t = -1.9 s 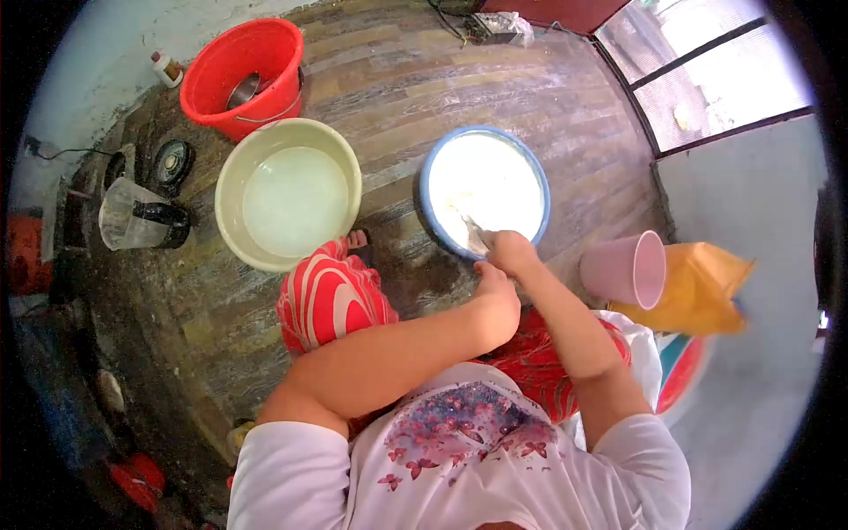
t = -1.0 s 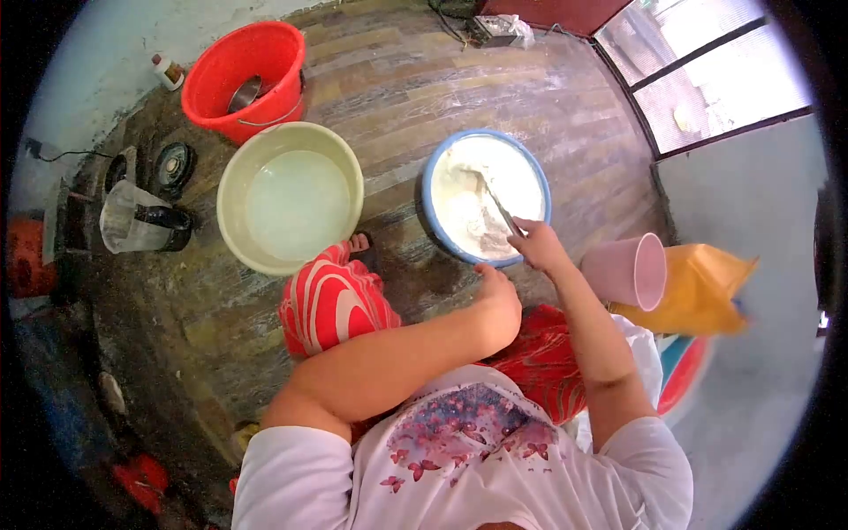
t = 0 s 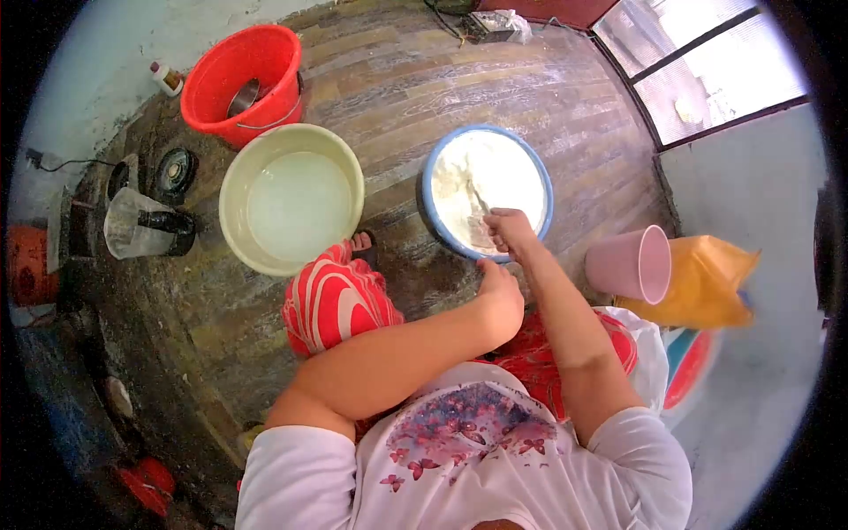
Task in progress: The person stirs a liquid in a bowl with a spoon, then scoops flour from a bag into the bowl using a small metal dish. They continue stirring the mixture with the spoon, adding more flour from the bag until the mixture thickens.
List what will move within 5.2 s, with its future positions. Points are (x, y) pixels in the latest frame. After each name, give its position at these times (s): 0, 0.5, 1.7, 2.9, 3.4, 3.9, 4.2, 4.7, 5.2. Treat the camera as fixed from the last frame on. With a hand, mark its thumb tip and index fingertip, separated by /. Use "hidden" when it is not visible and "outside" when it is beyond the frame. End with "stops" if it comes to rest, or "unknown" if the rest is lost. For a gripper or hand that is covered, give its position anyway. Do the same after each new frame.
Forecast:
long metal spoon: (480, 201) (476, 209) (541, 183) (557, 187) (538, 177) (523, 184) (537, 204) (492, 219) (493, 242)
left hand: (497, 314)/(496, 298) (499, 314)/(498, 298) (498, 290)/(493, 274) (504, 287)/(501, 270) (502, 283)/(499, 266) (509, 288)/(506, 267) (504, 291)/(500, 272) (503, 307)/(503, 285) (497, 312)/(497, 291)
right hand: (488, 219)/(487, 224) (484, 228)/(486, 215) (563, 199)/(566, 198) (582, 200)/(586, 198) (571, 195)/(571, 187) (541, 198)/(543, 195) (554, 227)/(547, 210) (503, 238)/(506, 222) (515, 262)/(508, 245)

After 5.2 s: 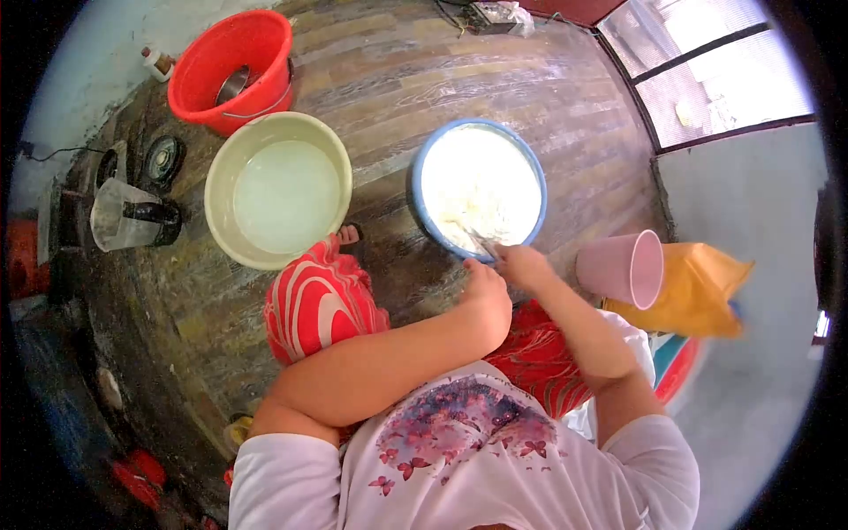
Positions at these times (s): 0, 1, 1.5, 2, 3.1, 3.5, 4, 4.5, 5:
long metal spoon: (482, 242) (485, 201) (470, 215) (466, 232) (498, 213) (470, 206) (521, 215) (543, 191) (529, 201)
right hand: (504, 264)/(498, 247) (498, 229)/(500, 220) (476, 232)/(482, 217) (483, 257)/(482, 238) (513, 242)/(514, 223) (474, 225)/(478, 218) (534, 239)/(533, 228) (570, 220)/(569, 219) (539, 214)/(544, 214)

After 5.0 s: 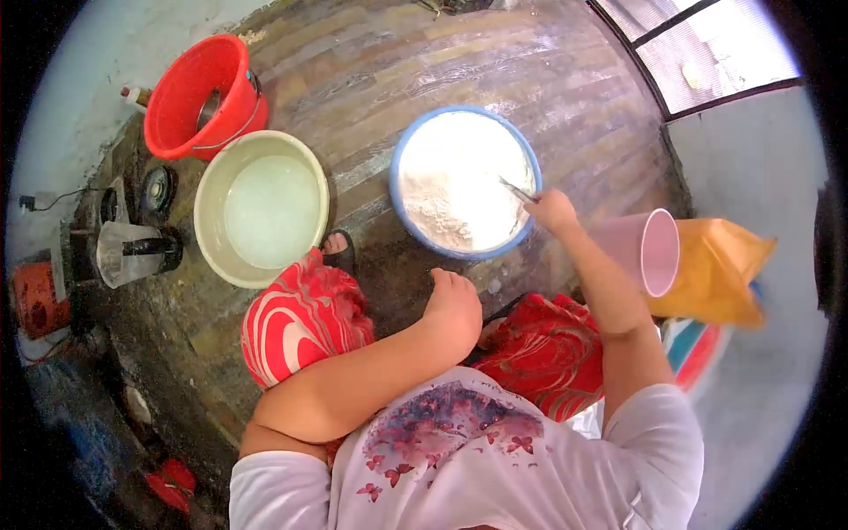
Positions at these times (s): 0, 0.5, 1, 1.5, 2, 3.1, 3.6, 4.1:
long metal spoon: (518, 191) (551, 194) (519, 179) (524, 191) (542, 185) (464, 213) (454, 235) (474, 226)
left hand: (460, 317)/(458, 296) (461, 313)/(460, 291) (465, 305)/(462, 286) (469, 309)/(468, 287) (466, 310)/(464, 287) (463, 333)/(466, 304) (459, 339)/(463, 309) (459, 341)/(461, 312)
right hand: (529, 206)/(537, 204) (585, 218)/(590, 215) (542, 200)/(549, 198) (540, 209)/(546, 203) (569, 204)/(568, 197) (475, 235)/(482, 218) (472, 259)/(471, 247) (498, 262)/(494, 235)

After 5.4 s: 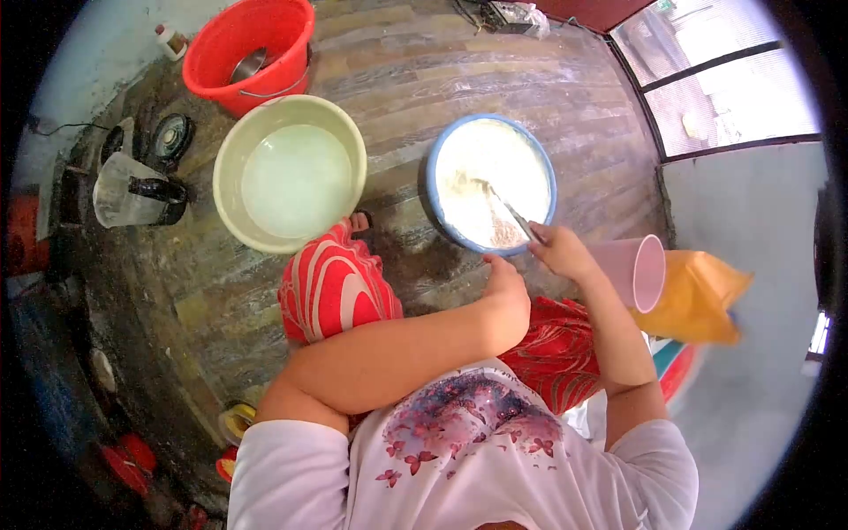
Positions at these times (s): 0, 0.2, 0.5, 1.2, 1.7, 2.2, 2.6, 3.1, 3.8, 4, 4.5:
long metal spoon: (513, 213) (484, 227) (505, 194) (511, 199) (482, 207) (485, 220) (506, 192) (487, 195) (490, 208) (521, 215) (500, 204)
right hand: (531, 247)/(533, 225) (494, 251)/(494, 234) (518, 221)/(518, 212) (525, 228)/(523, 219) (485, 230)/(487, 219) (492, 249)/(492, 228) (522, 225)/(521, 211) (490, 215)/(488, 211) (496, 228)/(499, 218) (539, 246)/(534, 232) (509, 226)/(513, 218)

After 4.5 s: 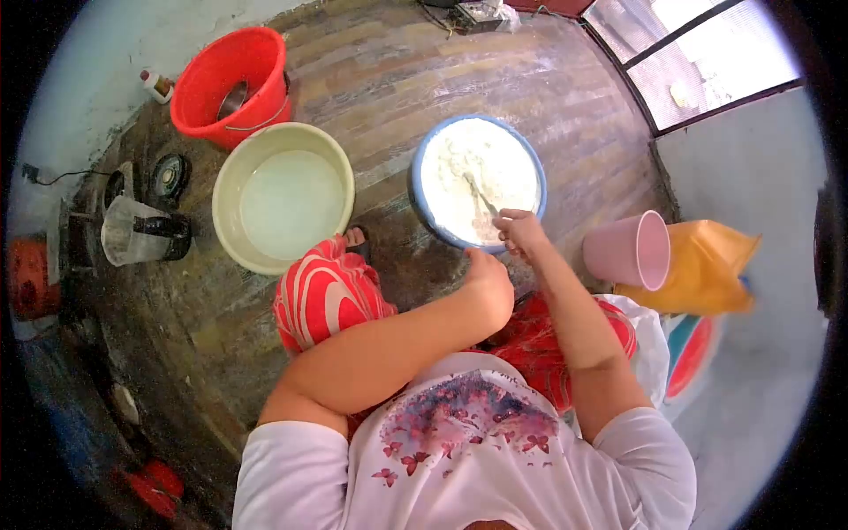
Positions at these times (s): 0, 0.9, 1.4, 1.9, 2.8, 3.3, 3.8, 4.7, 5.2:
long metal spoon: (485, 200) (520, 204) (513, 198) (551, 192) (549, 171) (534, 173) (526, 179) (521, 180) (543, 186)
left hand: (488, 303)/(487, 285) (486, 307)/(486, 288) (488, 299)/(486, 280) (490, 292)/(488, 271) (492, 282)/(490, 259) (491, 275)/(490, 255) stops
right hand: (495, 220)/(501, 213) (544, 225)/(539, 224) (526, 216)/(536, 225) (578, 205)/(587, 208) (575, 179)/(579, 179) (562, 183)/(562, 176) (542, 193)/(546, 190) (537, 193)/(541, 190) (569, 198)/(575, 196)

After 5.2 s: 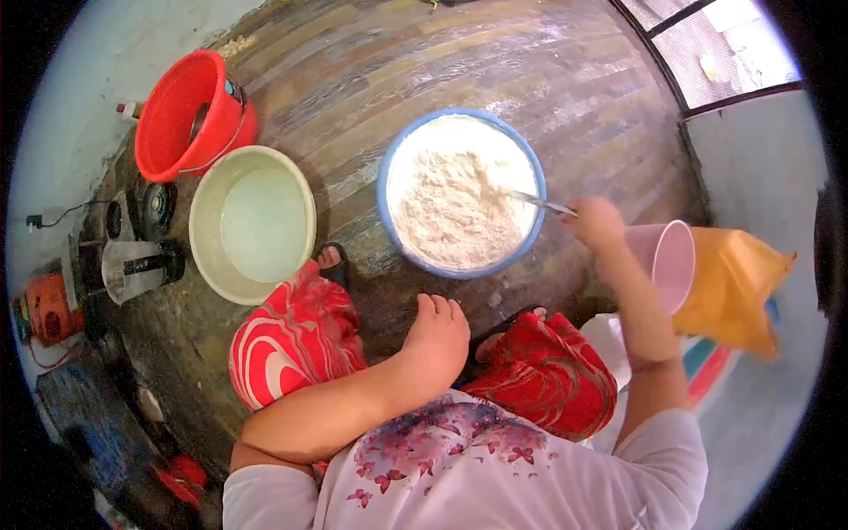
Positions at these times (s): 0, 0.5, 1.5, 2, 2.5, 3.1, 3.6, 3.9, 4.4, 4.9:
long metal spoon: (535, 201) (538, 206) (538, 201) (542, 205) (509, 199) (511, 197) (544, 207) (511, 206) (499, 246) (526, 257)
left hand: (449, 338)/(452, 311) (445, 332)/(446, 307) (454, 338)/(457, 313) (450, 332)/(452, 308) (454, 333)/(456, 309) (453, 333)/(455, 311) (453, 336)/(457, 311) (450, 335)/(452, 310) (445, 344)/(445, 321) (440, 360)/(442, 336)
right hand: (567, 218)/(576, 214) (579, 228)/(584, 218) (561, 219)/(569, 217) (582, 226)/(586, 218) (529, 218)/(534, 213) (528, 218)/(537, 216) (574, 228)/(578, 223) (531, 227)/(535, 222) (519, 274)/(519, 256) (547, 298)/(543, 268)

